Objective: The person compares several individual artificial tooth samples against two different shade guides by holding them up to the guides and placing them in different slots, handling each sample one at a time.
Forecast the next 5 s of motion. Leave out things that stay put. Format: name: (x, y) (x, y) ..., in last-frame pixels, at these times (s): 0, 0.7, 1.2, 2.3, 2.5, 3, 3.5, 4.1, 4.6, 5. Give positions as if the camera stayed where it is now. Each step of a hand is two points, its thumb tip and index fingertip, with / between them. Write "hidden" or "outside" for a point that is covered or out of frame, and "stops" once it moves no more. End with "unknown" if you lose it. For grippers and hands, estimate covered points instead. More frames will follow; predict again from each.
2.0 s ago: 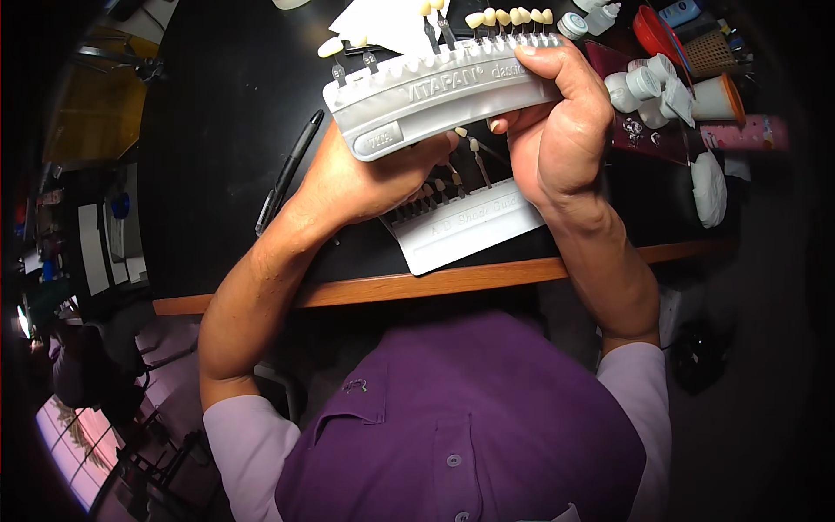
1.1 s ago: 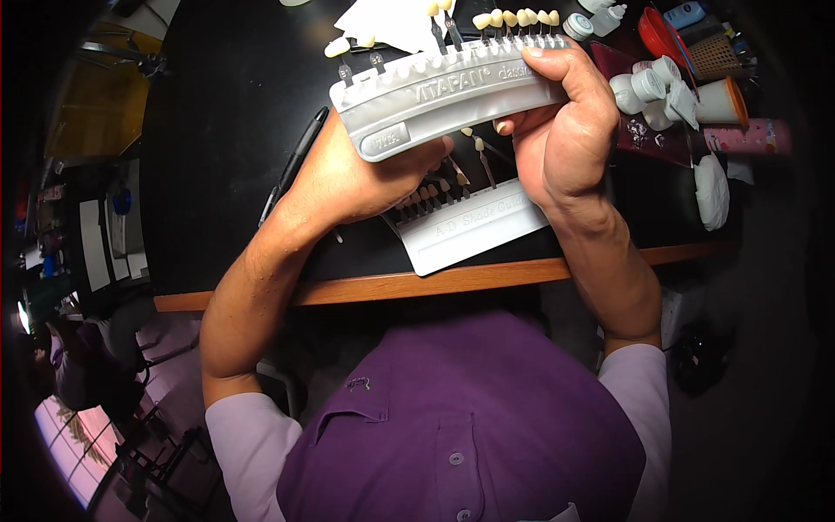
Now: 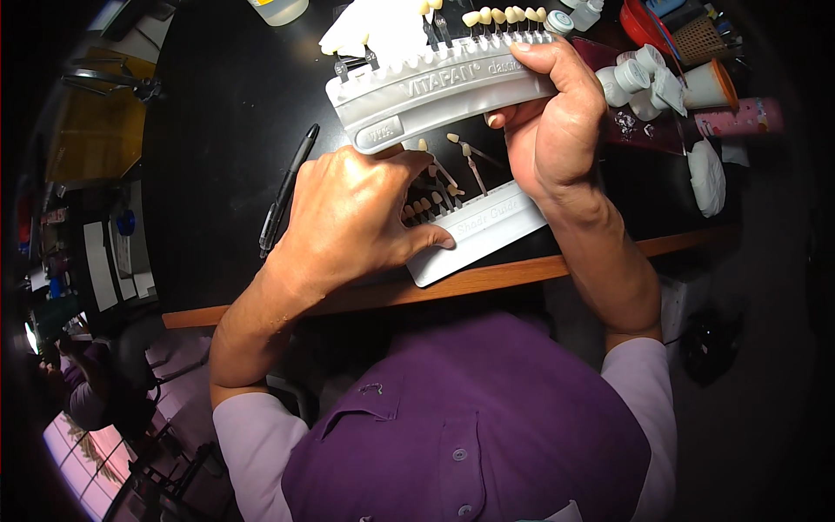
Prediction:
grey VITAPAN shade guide: (441, 91) (428, 111) (428, 113) (438, 101) (439, 98) (412, 115) (399, 154) (400, 150) (397, 151) (393, 155)
left hand: (441, 237)/(418, 168) (422, 173)/(421, 153) (424, 168)/(436, 160) (420, 183)/(438, 175) (414, 183)/(436, 173) (302, 95)/(349, 58) (371, 109)/(374, 105) (378, 85)/(374, 91) (374, 80)/(369, 90) (374, 108)/(371, 96)
right hand: (530, 42)/(503, 42) (508, 59)/(490, 65) (503, 64)/(488, 71) (514, 62)/(497, 60) (516, 59)/(500, 58) (481, 66)/(460, 61) (436, 95)/(422, 90) (434, 95)/(422, 90) (430, 97)/(419, 91) (427, 102)/(418, 101)

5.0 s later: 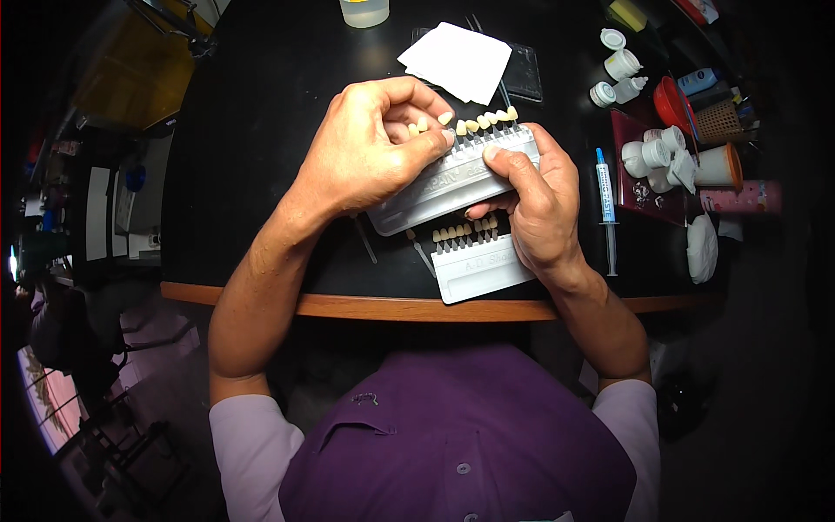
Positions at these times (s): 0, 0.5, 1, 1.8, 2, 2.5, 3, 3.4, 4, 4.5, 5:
grey VITAPAN shade guide: (451, 181) (443, 189) (444, 189) (456, 193) (520, 144) (517, 132) (512, 135) (509, 133) (528, 112) (535, 111) (549, 106)
tooth sample on a stick: hidden (456, 145) (451, 138) (432, 102) (420, 86) (455, 129) (484, 168) (483, 167) (482, 137) stops
left hand: (444, 135)/(440, 122) (446, 142)/(442, 130) (443, 122)/(442, 111) (412, 74)/(417, 68) (409, 67)/(410, 58) (480, 150)/(484, 138) (460, 132)/(471, 117) (456, 132)/(468, 117) (405, 77)/(405, 67) (378, 43)/(381, 27) (406, 78)/(410, 65)
right hand: (495, 143)/(483, 139) (477, 153)/(472, 150) (485, 148)/(472, 140) (502, 145)/(491, 140) (588, 122)/(572, 122) (590, 119)/(571, 116) (587, 118)/(569, 116) (585, 118)/(569, 113) (598, 117)/(590, 108) (614, 127)/(613, 100) (619, 136)/(632, 102)

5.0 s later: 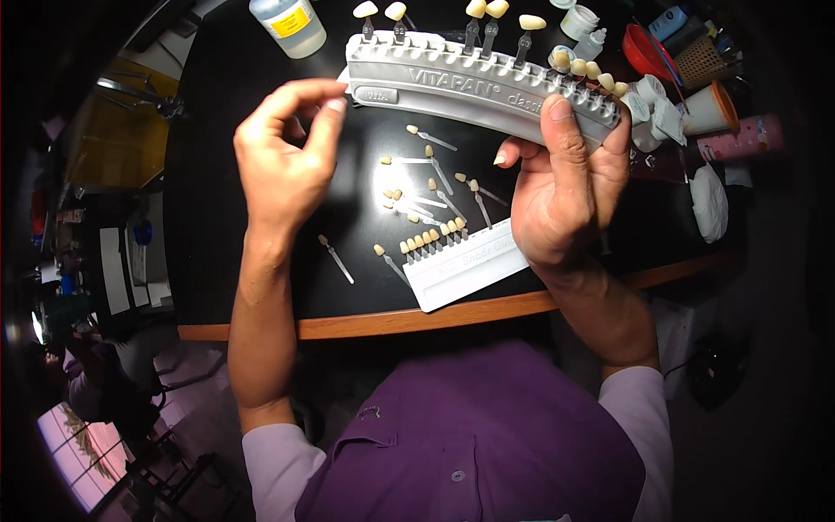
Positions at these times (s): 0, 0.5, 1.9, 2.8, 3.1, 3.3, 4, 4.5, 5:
grey VITAPAN shade guide: (472, 91) (474, 92) (417, 163) (410, 193) (407, 199) (406, 201) (400, 213) (400, 201) (418, 159)
tooth sample on a stick: (431, 137) (430, 137) (312, 104) (310, 124) (307, 141) (316, 143) (337, 181) (309, 146) (298, 167)
left hand: (338, 102)/(339, 89) (402, 131)/(402, 116) (294, 105)/(293, 104) (305, 121)/(309, 106) (301, 125)/(303, 123) (312, 125)/(313, 122) (341, 162)/(330, 159) (295, 122)/(305, 104) (279, 149)/(280, 145)
right hand: (559, 102)/(568, 58) (549, 92)/(553, 63) (457, 122)/(452, 114) (443, 143)/(439, 136) (439, 149)/(435, 141) (438, 148)/(431, 139) (430, 161)/(421, 149) (435, 145)/(423, 134) (482, 116)/(460, 102)

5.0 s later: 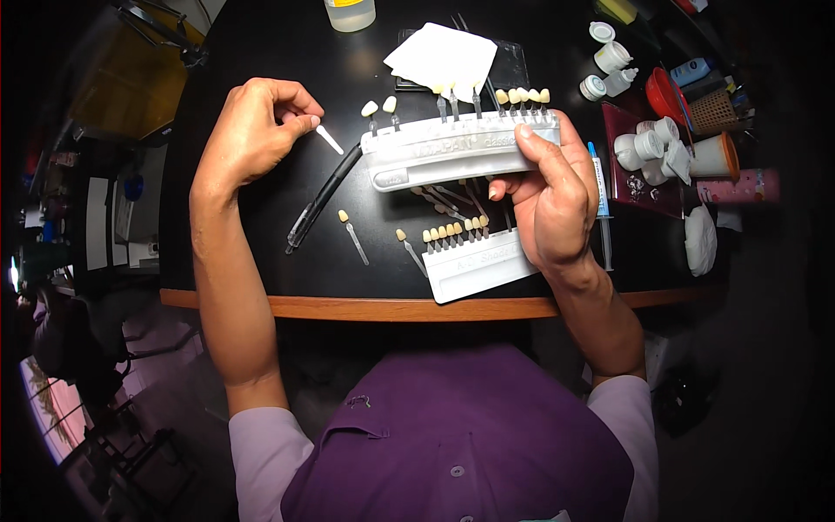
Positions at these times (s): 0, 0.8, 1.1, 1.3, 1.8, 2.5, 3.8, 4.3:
grey VITAPAN shade guide: (461, 151) (416, 201) (416, 203) (413, 206) (420, 207) stops
tooth sample on a stick: (327, 137) (302, 134) stops
left hand: (309, 115)/(311, 111) (430, 139)/(416, 146) (427, 131)/(414, 141) (429, 138)/(422, 143) (441, 134)/(436, 138) (442, 137)/(445, 129) (434, 116)/(442, 115) (445, 127)/(436, 133)
right hand: (531, 124)/(510, 107) (464, 161)/(447, 151) (465, 163)/(448, 151) (458, 166)/(442, 158) (465, 164)/(448, 154) stops

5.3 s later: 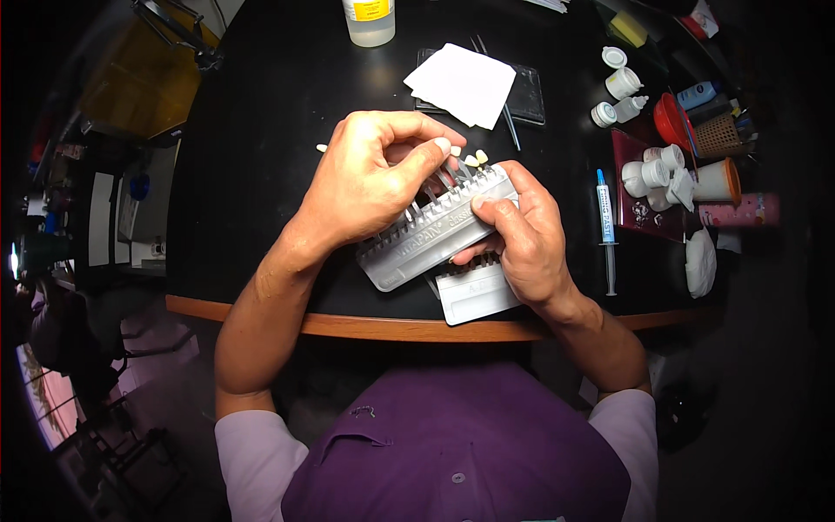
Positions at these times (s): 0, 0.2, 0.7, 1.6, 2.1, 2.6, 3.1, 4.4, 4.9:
grey VITAPAN shade guide: (437, 230) (436, 230) (433, 235) (432, 252) (433, 239) (436, 236) (434, 239) (432, 243) (444, 229)
tooth sample on a stick: (446, 166) (445, 167) (447, 172) (401, 161) hidden hidden hidden hidden hidden
left hand: (447, 141)/(459, 144) (444, 144)/(461, 142) (444, 145)/(451, 150) (404, 122)/(402, 115) (454, 160)/(444, 160) (460, 145)/(453, 157) (456, 148)/(447, 154) (455, 146)/(445, 155) (435, 108)/(473, 130)
right hand: (479, 193)/(465, 185) (478, 193)/(464, 184) (471, 199)/(460, 191) (472, 209)/(456, 200) (476, 200)/(459, 191) (479, 195)/(463, 184) (477, 199)/(460, 190) (473, 201)/(458, 190) (498, 185)/(478, 171)

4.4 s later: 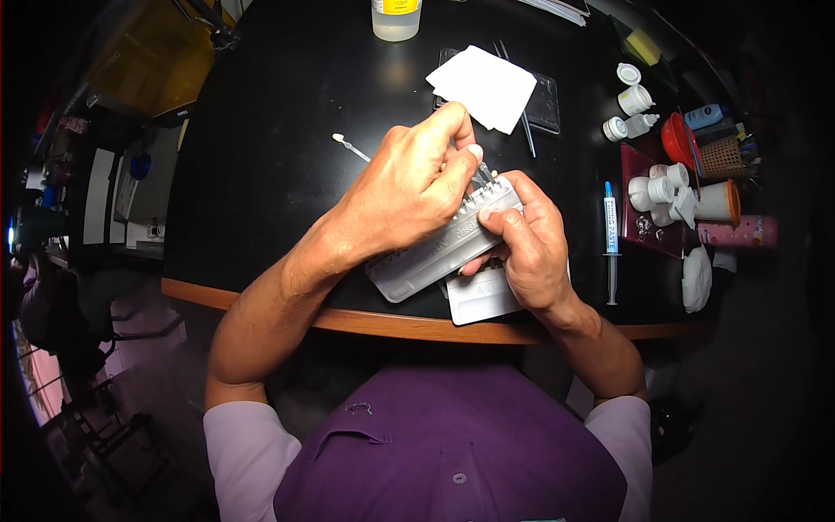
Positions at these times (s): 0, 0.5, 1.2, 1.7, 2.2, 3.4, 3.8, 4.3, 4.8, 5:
grey VITAPAN shade guide: (444, 241) (456, 228) (493, 189) (493, 187) (490, 188) (499, 173) (496, 179) (437, 96) (265, 70) (272, 82)
left hand: (476, 147)/(464, 155) (464, 107)/(493, 133) (436, 145)/(430, 148) (443, 123)/(430, 135) (438, 108)/(426, 118) (429, 92)/(428, 104) (428, 96)/(424, 109) (355, 71)/(356, 43) (217, 71)/(221, 62) (225, 79)/(230, 71)
right hand: (488, 202)/(472, 191) (514, 189)/(494, 174) (559, 170)/(539, 149) (559, 170)/(539, 148) (557, 167)/(535, 146) (567, 165)/(549, 147) (565, 169)/(545, 150) (609, 151)/(579, 116) (548, 289)/(553, 242) (543, 299)/(548, 245)

